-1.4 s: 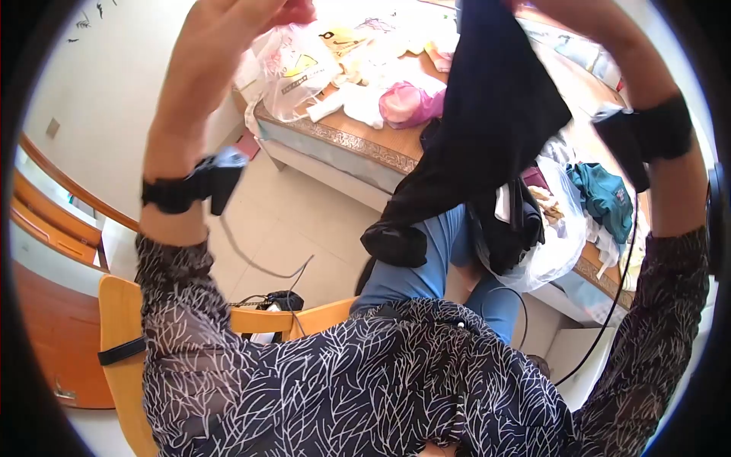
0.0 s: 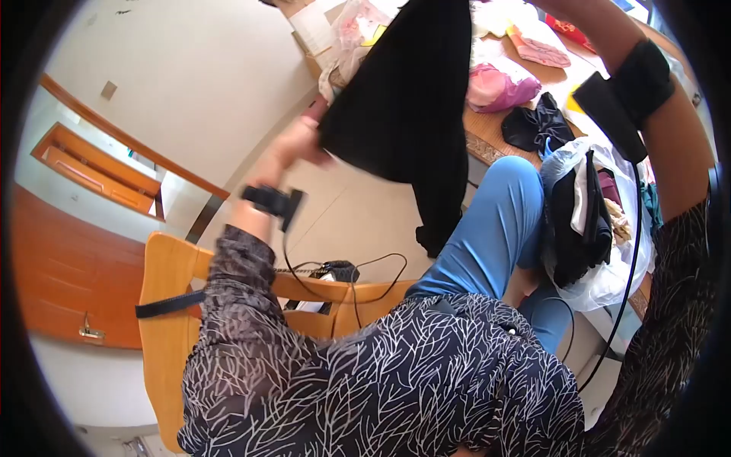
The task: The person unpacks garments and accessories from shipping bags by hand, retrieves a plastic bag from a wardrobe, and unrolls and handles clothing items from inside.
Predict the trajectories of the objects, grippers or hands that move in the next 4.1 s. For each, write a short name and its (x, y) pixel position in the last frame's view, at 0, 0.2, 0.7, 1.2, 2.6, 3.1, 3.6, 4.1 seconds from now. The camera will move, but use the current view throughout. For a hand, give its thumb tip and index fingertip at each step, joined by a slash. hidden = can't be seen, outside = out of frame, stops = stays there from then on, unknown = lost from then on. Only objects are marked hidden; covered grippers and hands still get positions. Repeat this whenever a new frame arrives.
black leggings: (409, 103) (350, 110) (337, 72) (289, 126) (282, 115) (361, 134) (419, 220) (450, 47)
folded black garment: (598, 217) (598, 217) (598, 217) (598, 217) (598, 217) (598, 217) (598, 217) (617, 200)
left hand: (290, 110)/(298, 120) (214, 72)/(232, 66) (197, 59)/(220, 43) (231, 30)/(258, 32) outside (301, 38)/(317, 42) (399, 187)/(413, 190) (519, 48)/(516, 39)
right hand: outside (444, 14)/(433, 12) outside (320, 250)/(287, 237) (391, 140)/(380, 107) (401, 176)/(383, 175) (486, 214)/(481, 208) (608, 238)/(610, 232)

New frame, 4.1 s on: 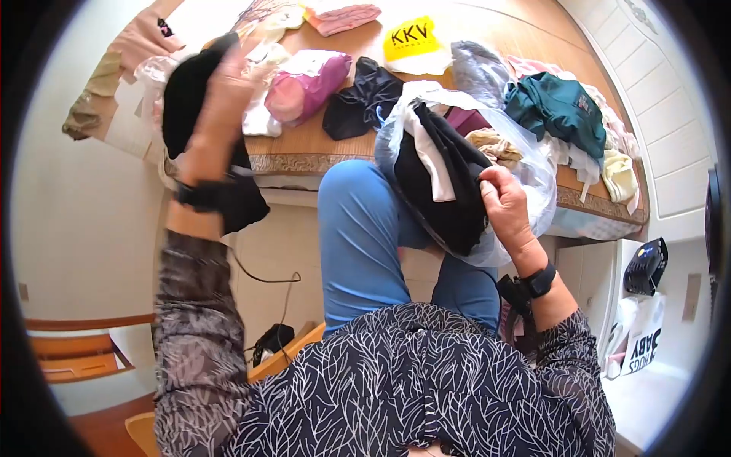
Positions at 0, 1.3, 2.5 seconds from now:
black leggings: (200, 120) (264, 113) (264, 113)
folded black garment: (463, 160) (484, 169) (510, 166)
left hand: (265, 65)/(263, 53) (440, 205)/(447, 189) (429, 199)/(445, 179)
right hand: (485, 184)/(484, 175) (504, 158)/(504, 151) (541, 152)/(532, 145)

